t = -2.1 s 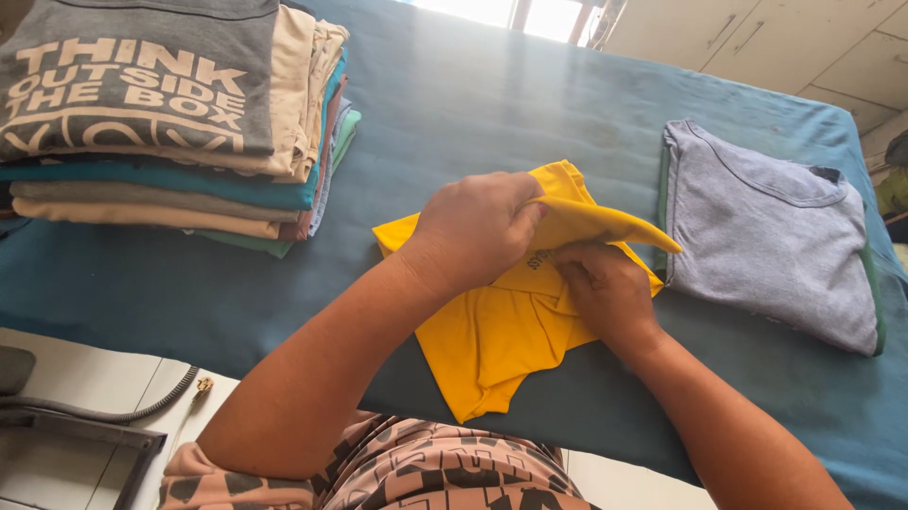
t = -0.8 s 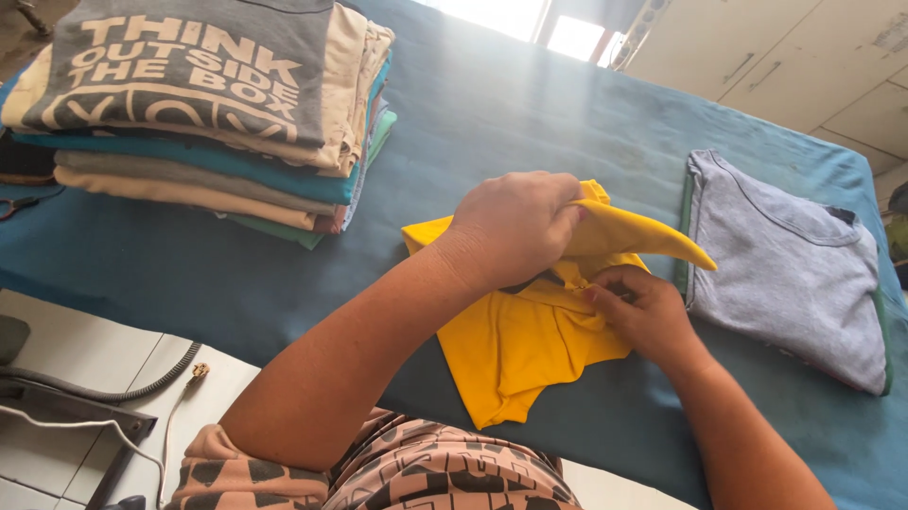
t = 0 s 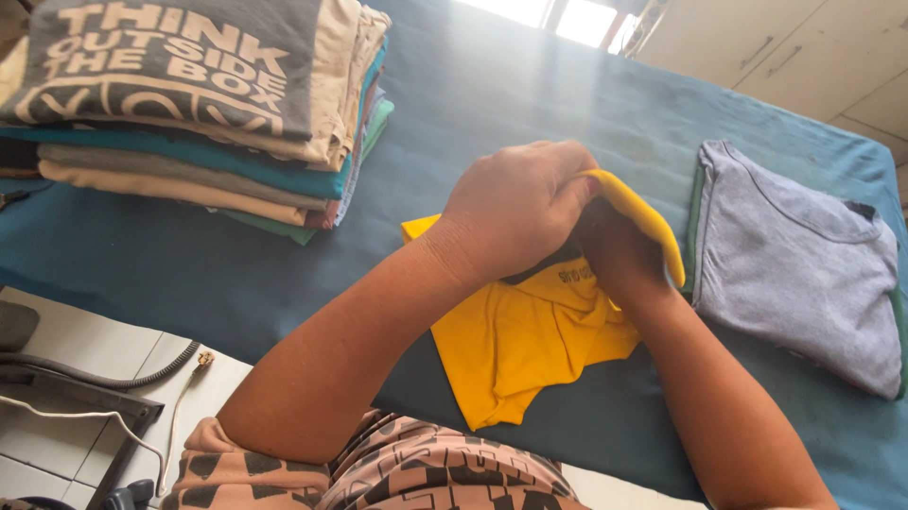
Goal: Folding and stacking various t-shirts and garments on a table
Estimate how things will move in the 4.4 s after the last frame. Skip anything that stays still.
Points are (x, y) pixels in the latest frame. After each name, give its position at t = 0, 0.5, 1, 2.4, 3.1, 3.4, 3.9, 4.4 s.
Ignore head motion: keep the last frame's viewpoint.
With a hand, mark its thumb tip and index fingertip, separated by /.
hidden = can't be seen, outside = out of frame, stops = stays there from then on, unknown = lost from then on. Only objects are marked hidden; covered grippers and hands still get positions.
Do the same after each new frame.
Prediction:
yellow t-shirt: (539, 300) (534, 299) (529, 303) (553, 286) (554, 293) (556, 286) (544, 283) (537, 291)
left hand: (586, 179)/(588, 184) (573, 191)/(574, 196) (574, 238)/(559, 236) (540, 310)/(531, 300) (565, 275)/(546, 271) (567, 286)/(547, 284) (557, 344)/(537, 332) (573, 343)/(570, 276)
right hand: (567, 223)/(580, 207) (565, 268)/(571, 254) (577, 286)/(581, 285) (573, 323)/(559, 302) (568, 322)/(565, 309) (573, 300)/(593, 287) (618, 336)/(611, 317) (560, 274)/(569, 225)

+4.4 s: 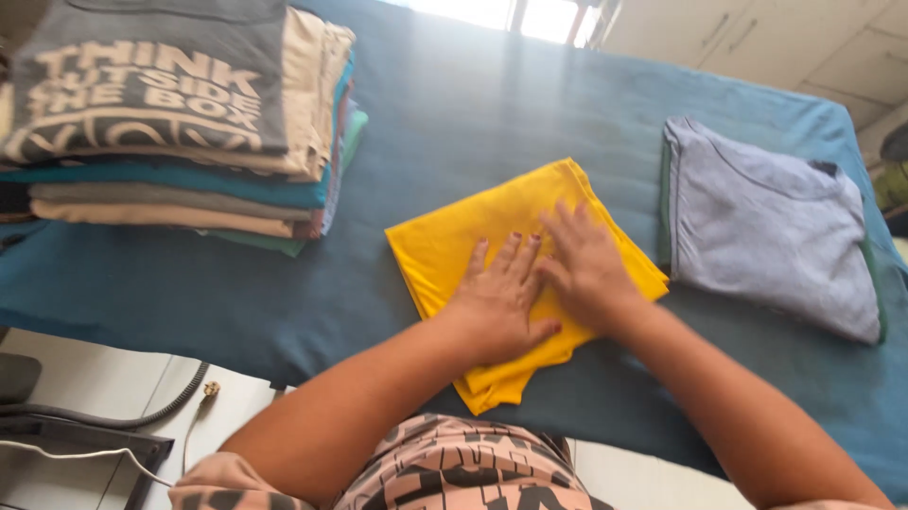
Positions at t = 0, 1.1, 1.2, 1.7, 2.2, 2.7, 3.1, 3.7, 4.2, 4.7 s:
yellow t-shirt: (525, 276) (523, 281) (536, 264) (514, 262) (505, 259) (533, 263) (866, 198) (794, 220) (762, 194) (762, 194)
gray t-shirt with slogan print: (149, 82) (149, 82) (149, 82) (149, 82) (149, 82) (149, 82) (149, 82) (149, 82) (149, 82) outside
left hand: (563, 320)/(554, 257) (435, 224)/(431, 201) (439, 191)/(448, 153) (432, 305)/(445, 295) (461, 242)/(443, 186) (460, 244)/(444, 179) (735, 180)/(719, 115) (582, 198)/(581, 182) (425, 179)/(427, 152) (448, 175)/(454, 163)
right hand: (545, 258)/(549, 210) (571, 192)/(585, 171) (600, 168)/(614, 133) (645, 288)/(619, 269) (552, 267)/(575, 219) (592, 257)/(601, 236) outside (765, 227)/(792, 205) (216, 208)/(170, 125) outside

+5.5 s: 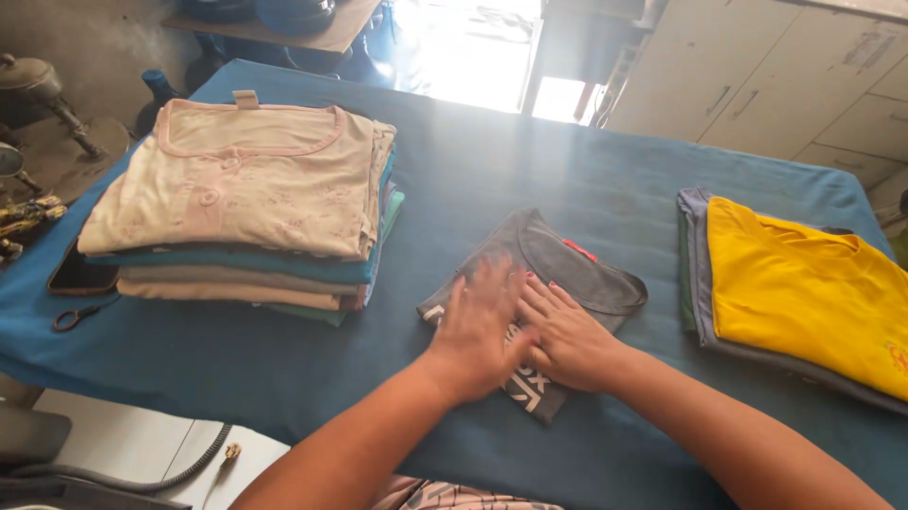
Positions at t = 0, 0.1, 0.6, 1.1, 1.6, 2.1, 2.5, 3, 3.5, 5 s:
left hand: (528, 328)/(515, 274) (542, 367)/(514, 297) (549, 336)/(524, 281) (501, 280)/(487, 248) (468, 262)/(459, 241) (467, 263)/(457, 240) (552, 366)/(553, 302) (410, 219)/(492, 205) (474, 234)/(480, 250) (485, 363)/(469, 321)
right hand: (511, 359)/(506, 297) (528, 354)/(525, 283) (494, 264)/(491, 249) (495, 274)/(491, 245) (446, 458)/(434, 367) (479, 475)/(425, 399) (532, 241)/(525, 216) (635, 192)/(533, 187) (519, 267)/(491, 254) (511, 404)/(499, 348)

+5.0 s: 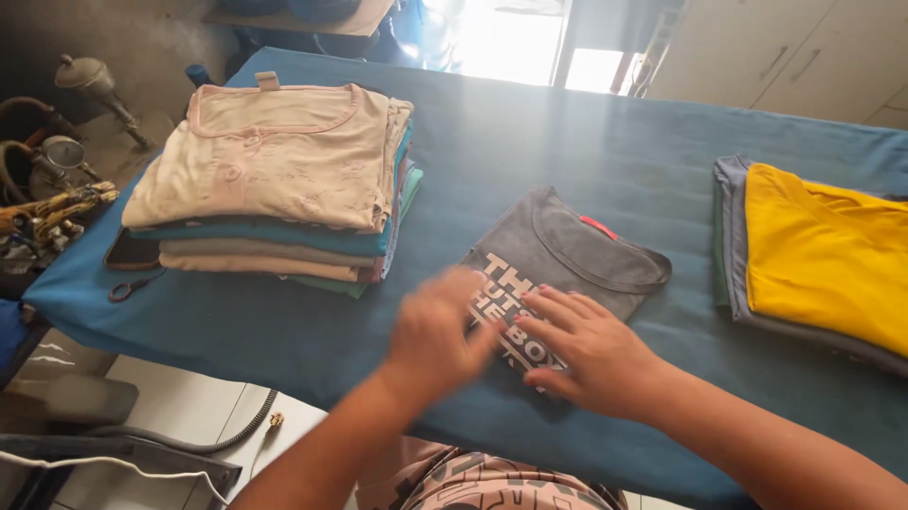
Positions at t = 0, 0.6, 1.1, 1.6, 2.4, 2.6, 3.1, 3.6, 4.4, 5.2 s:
gray t-shirt with slogan print: (556, 290) (570, 267) (567, 253) (536, 295) (519, 303) (525, 313) (529, 317) (520, 318) (508, 320) (525, 290)
left hand: (503, 333)/(488, 291) (474, 260)/(454, 232) (544, 234)/(546, 233) (485, 256)/(496, 234) (481, 308)/(468, 264) (481, 320)/(467, 274) (446, 328)/(445, 287) (458, 323)/(439, 308) (532, 413)/(540, 343) (455, 325)/(451, 315)
right hand: (529, 374)/(519, 320) (530, 284)/(519, 230) (642, 221)/(622, 192) (631, 462)/(590, 463) (521, 224)/(534, 217) (523, 235)/(538, 218) (510, 237)/(514, 220) (518, 223)/(512, 220) (469, 223)/(459, 211) (476, 370)/(468, 304)

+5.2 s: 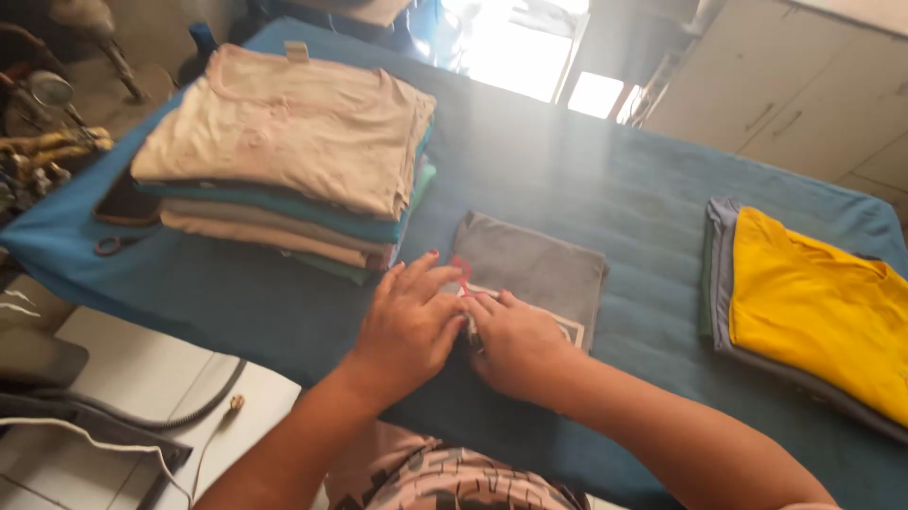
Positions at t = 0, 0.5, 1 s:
gray t-shirt with slogan print: (528, 290) (580, 228) (559, 287)
left hand: (457, 317)/(455, 307) (479, 208)/(535, 209) (553, 318)/(539, 283)
right hand: (469, 364)/(467, 299) (660, 213)/(643, 194) (644, 313)/(642, 287)

